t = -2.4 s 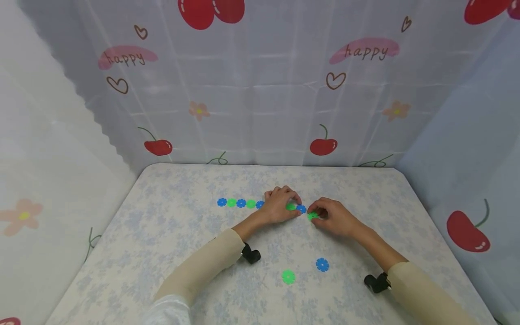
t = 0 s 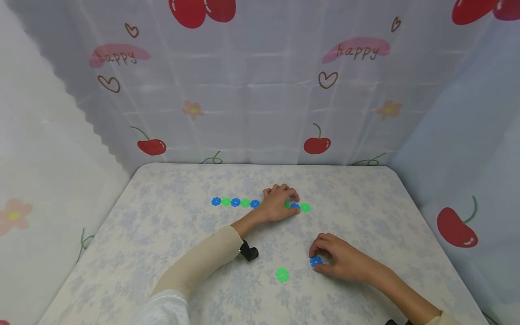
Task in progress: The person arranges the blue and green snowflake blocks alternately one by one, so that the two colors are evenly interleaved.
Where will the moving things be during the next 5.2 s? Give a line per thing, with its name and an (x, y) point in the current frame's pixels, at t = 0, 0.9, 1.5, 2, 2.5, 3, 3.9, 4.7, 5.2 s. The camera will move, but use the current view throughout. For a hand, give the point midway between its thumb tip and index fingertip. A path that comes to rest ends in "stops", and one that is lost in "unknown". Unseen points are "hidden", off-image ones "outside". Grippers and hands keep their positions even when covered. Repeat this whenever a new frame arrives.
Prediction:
blue snowflake block: (316, 262) (321, 258) (322, 243) (321, 235) (319, 221) (317, 212) stops
green snowflake block: (283, 274) (283, 274) (283, 274) (283, 274) (283, 274) (283, 274) (283, 274) (283, 274) (293, 270)
left hand: (301, 206) (307, 208) (307, 207) (307, 207) (307, 207) (307, 208) (307, 208) (312, 206) (317, 207)
right hand: (314, 263) (319, 260) (320, 245) (319, 237) (319, 223) (317, 213) (315, 209) (284, 276) (294, 271)

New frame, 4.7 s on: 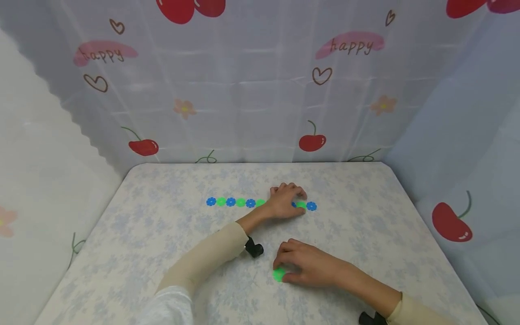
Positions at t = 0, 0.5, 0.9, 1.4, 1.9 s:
green snowflake block: (279, 274) (290, 269) (309, 255) (322, 241) (324, 220)
right hand: (280, 276) (291, 271) (309, 257) (325, 243) (326, 224)

